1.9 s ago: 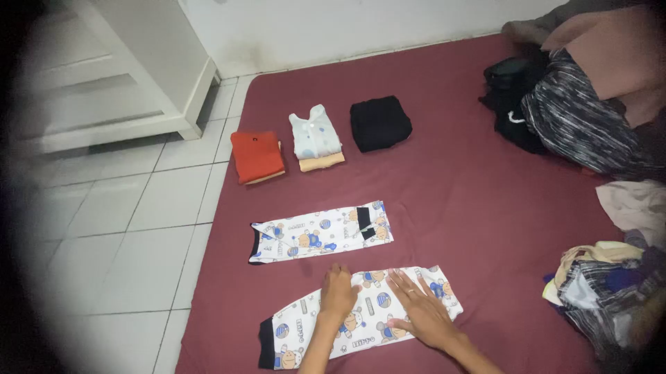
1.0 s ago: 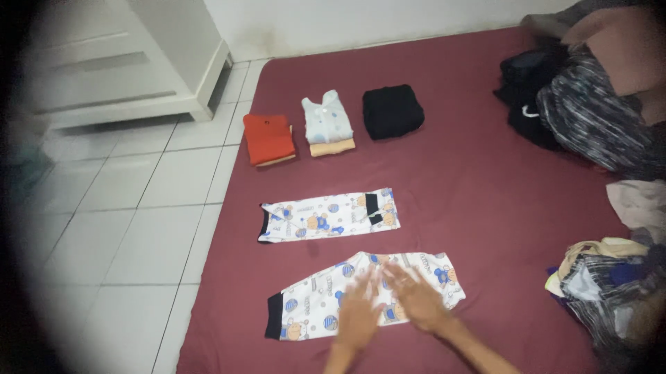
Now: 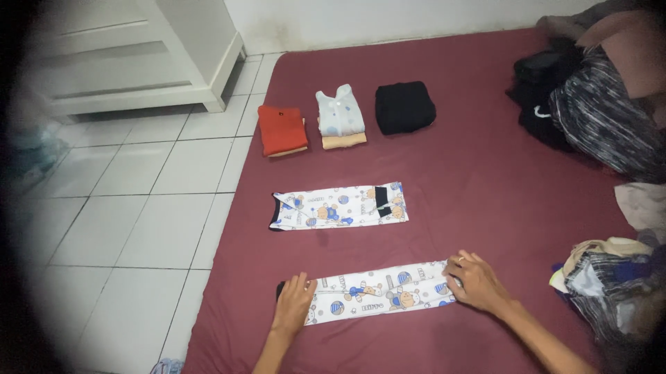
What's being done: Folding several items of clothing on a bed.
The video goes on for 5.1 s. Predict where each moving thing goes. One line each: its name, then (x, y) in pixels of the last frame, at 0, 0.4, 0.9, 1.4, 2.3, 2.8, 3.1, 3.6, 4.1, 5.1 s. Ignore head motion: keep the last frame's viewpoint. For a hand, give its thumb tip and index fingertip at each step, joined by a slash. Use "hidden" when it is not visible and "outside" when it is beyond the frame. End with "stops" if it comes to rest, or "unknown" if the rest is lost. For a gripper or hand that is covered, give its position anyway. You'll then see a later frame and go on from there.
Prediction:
white cartoon-print baby pants: (373, 292) (369, 294) (374, 293) (340, 297) (338, 295) (338, 295) (341, 286) (358, 208) (354, 208) hidden
white cartoon-print baby shirt with black collar: (339, 207) (339, 207) (339, 207) (339, 207) (339, 207) (339, 207) (339, 207) (339, 207) (338, 201) (380, 190)
left hand: (303, 299)/(312, 280) (406, 296)/(376, 256) (430, 314)/(378, 269) (414, 320)/(386, 289) (313, 298)/(301, 275) (315, 290)/(287, 279) (320, 280)/(310, 277) (334, 198)/(304, 203) (295, 217)/(296, 223) (394, 211)/(388, 190)
right hand: (450, 277)/(445, 270) (444, 267)/(439, 251) (442, 260)/(455, 252) (305, 273)/(314, 276) (355, 300)/(347, 279) (359, 297)/(364, 266) (363, 280)/(370, 273) (379, 198)/(385, 188) (343, 214)/(343, 210) (412, 200)/(390, 193)

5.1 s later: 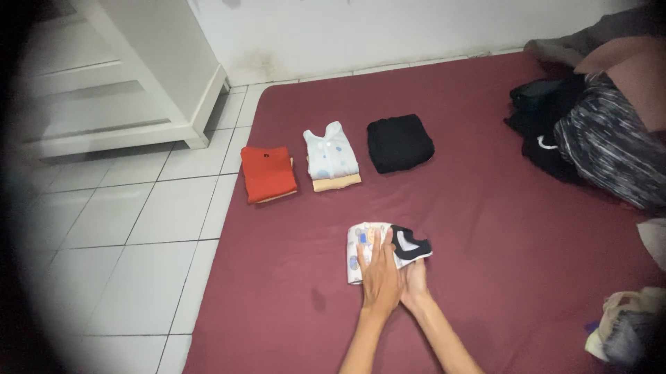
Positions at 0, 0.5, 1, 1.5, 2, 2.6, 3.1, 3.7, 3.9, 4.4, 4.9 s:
white cartoon-print baby shirt with black collar: (383, 250) (383, 255) (381, 246) (384, 253) (393, 257) (381, 197) (384, 189) (402, 229) stops
black-and-white streaked short-sleeve shirt: hidden hidden hidden hidden hidden hidden outside outside outside outside (597, 181)
left hand: (398, 263)/(390, 239) (368, 251)/(362, 232) (374, 240)/(371, 219) (384, 250)/(355, 226) (383, 252)/(376, 242) (379, 202)/(367, 200) (388, 205)/(372, 176) (526, 272)/(547, 233) (600, 325)/(623, 284) (620, 332)/(624, 305) (562, 252)/(517, 188)
right hand: (416, 245)/(392, 236) (384, 219)/(382, 210) (386, 229)/(389, 218) (404, 261)/(417, 248) (401, 266)/(426, 263) (388, 212)/(403, 188) (389, 218)/(399, 197) (539, 245)/(546, 226) outside outside outside

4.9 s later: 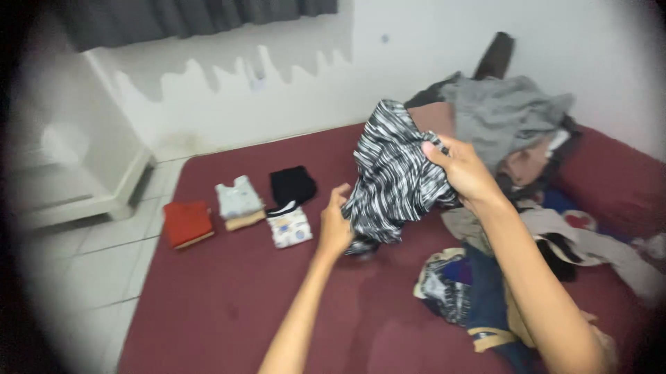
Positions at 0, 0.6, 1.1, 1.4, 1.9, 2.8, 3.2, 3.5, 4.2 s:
black-and-white streaked short-sleeve shirt: (395, 179) (297, 299) (299, 269) (300, 280) (259, 278) (254, 277) (253, 252) (262, 257) (286, 288)
left hand: (364, 214)/(335, 181) (289, 267)/(290, 241) (220, 246)/(220, 251) (233, 285)/(224, 263) (238, 230)/(238, 222) (214, 259)/(201, 237) (159, 240)/(146, 230) (185, 269)/(166, 262) (175, 258)/(174, 253)
right hand: (423, 146)/(411, 143) (311, 264)/(304, 247) (317, 253)/(318, 244) (340, 236)/(346, 235) (306, 234)/(303, 235) (312, 213)/(315, 196) (315, 204)/(323, 195) (326, 200)/(329, 196) (342, 204)/(332, 203)

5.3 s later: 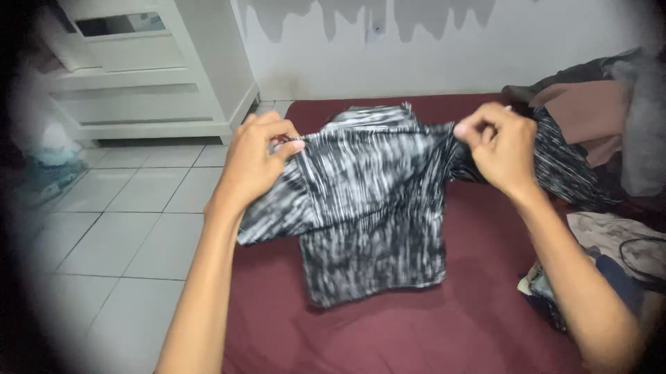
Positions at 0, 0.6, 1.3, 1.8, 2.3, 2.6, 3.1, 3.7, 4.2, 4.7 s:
black-and-white streaked short-sleeve shirt: (373, 206) (398, 215) (377, 215) (375, 195) (476, 199) (402, 225) (350, 211) (440, 221) (360, 270) (356, 267)
left hand: (303, 152)/(295, 145) (331, 174)/(304, 163) (313, 195)/(311, 199) (297, 164)/(294, 162) (375, 245)/(371, 248) (402, 242)/(379, 218) (303, 221)/(284, 189) (346, 247)/(340, 259) (315, 329)/(311, 336) (302, 320)/(291, 332)
right hand: (462, 126)/(469, 122) (512, 140)/(516, 137) (481, 152)/(478, 150) (482, 139)/(489, 137) (439, 142)/(432, 144) (397, 157)/(402, 153) (407, 153)/(412, 143) (489, 115)/(496, 110) (354, 222)/(346, 200) (424, 288)/(438, 289)

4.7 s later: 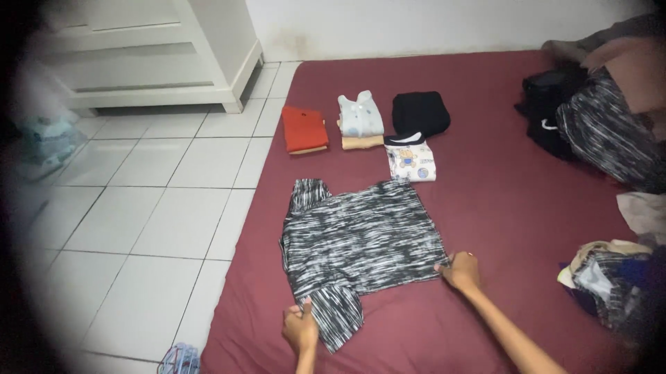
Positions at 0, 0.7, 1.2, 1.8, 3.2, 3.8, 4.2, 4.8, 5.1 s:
black-and-white streaked short-sleeve shirt: (364, 244) (363, 245) (353, 235) (370, 198) (373, 276) (369, 275) (368, 273) (375, 271) (367, 268)
left hand: (310, 297)/(298, 308) (316, 313)/(314, 323) (201, 206)/(212, 198) (244, 135)/(254, 130) (297, 226)/(283, 223) (305, 257)/(301, 254) (299, 253)/(284, 261) (325, 248)/(315, 228) (363, 270)/(354, 244)
right hand: (434, 266)/(448, 268) (441, 263)/(449, 261) (507, 179)/(495, 153) (461, 121)/(461, 125) (420, 201)/(416, 193) (419, 211)/(418, 212) (416, 211)/(417, 207) (402, 224)/(406, 200) (365, 272)/(365, 248)

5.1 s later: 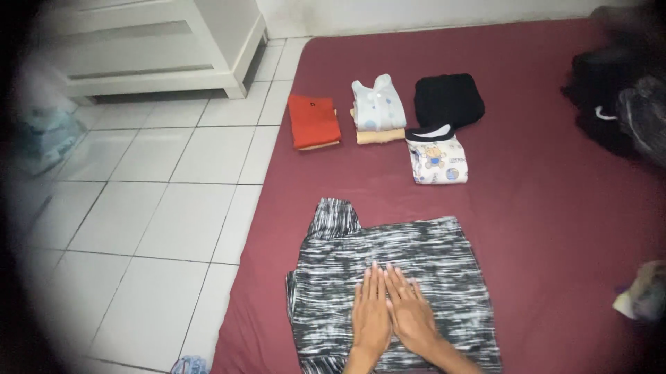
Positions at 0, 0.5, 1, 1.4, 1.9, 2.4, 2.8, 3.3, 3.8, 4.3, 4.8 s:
black-and-white streaked short-sleeve shirt: (390, 294) (390, 294) (390, 294) (386, 296) (386, 283) (388, 273) (386, 270) (389, 270) (389, 270) (396, 278) (392, 277)
left hand: (385, 300)/(373, 268) (347, 328)/(335, 297) outside/(325, 373) outside (306, 339)/(315, 327) (314, 282)/(304, 267) (319, 295)/(322, 259) (337, 297)/(342, 265) (343, 289)/(328, 266) (325, 231)/(311, 227) (314, 246)/(306, 240)
right hand: (387, 302)/(387, 272) (434, 323)/(445, 288) outside/(458, 339) (487, 363)/(460, 344) (482, 329)/(472, 328) (467, 284)/(470, 271) (467, 288)/(459, 270) (426, 296)/(422, 274) (456, 300)/(452, 273) (447, 230)/(429, 211) (456, 236)/(453, 227)

